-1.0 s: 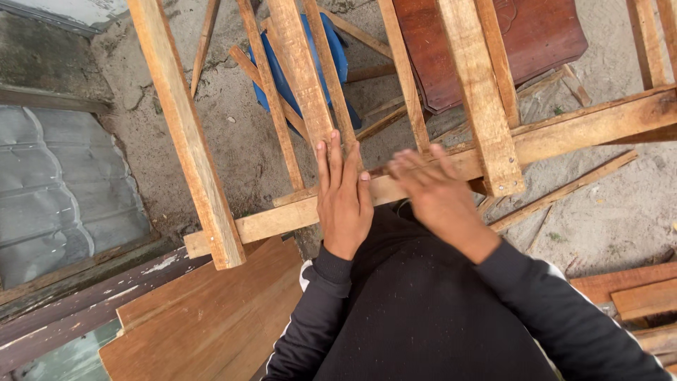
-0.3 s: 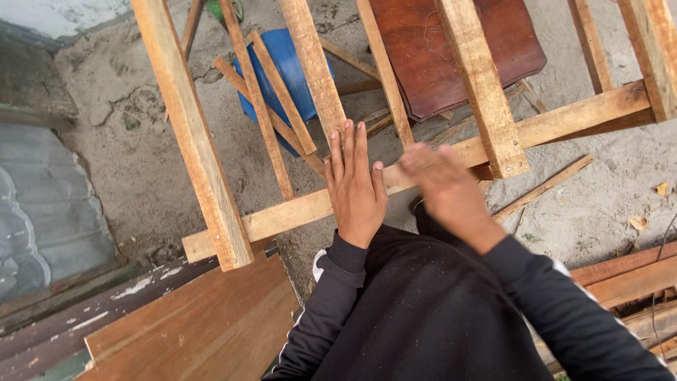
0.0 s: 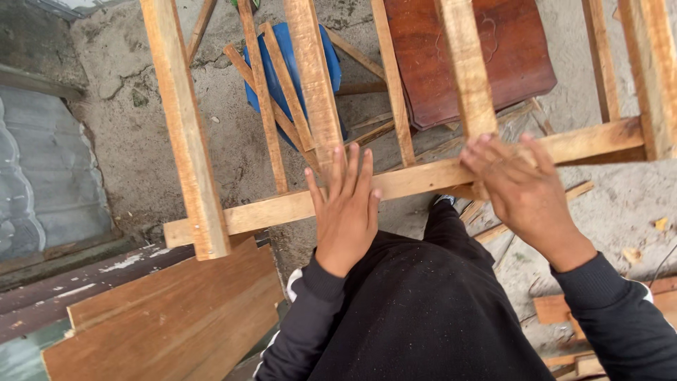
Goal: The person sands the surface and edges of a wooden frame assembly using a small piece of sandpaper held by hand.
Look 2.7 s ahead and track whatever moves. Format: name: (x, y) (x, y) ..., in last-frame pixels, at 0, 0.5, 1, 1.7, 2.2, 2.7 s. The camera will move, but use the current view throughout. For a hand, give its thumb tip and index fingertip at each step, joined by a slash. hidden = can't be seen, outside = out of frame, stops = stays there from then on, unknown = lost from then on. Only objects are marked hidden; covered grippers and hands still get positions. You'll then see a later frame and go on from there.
small piece of reddish-brown sandpaper: hidden (483, 149) (472, 139) (474, 116) (469, 126) (475, 99)
left hand: (376, 190)/(367, 153) (452, 143)/(440, 139) (443, 142)/(437, 148) stops
right hand: (478, 177)/(464, 158) (512, 167)/(478, 166) (479, 133)/(490, 133) (491, 127)/(478, 119) (476, 144)/(480, 128) (474, 108)/(474, 94)

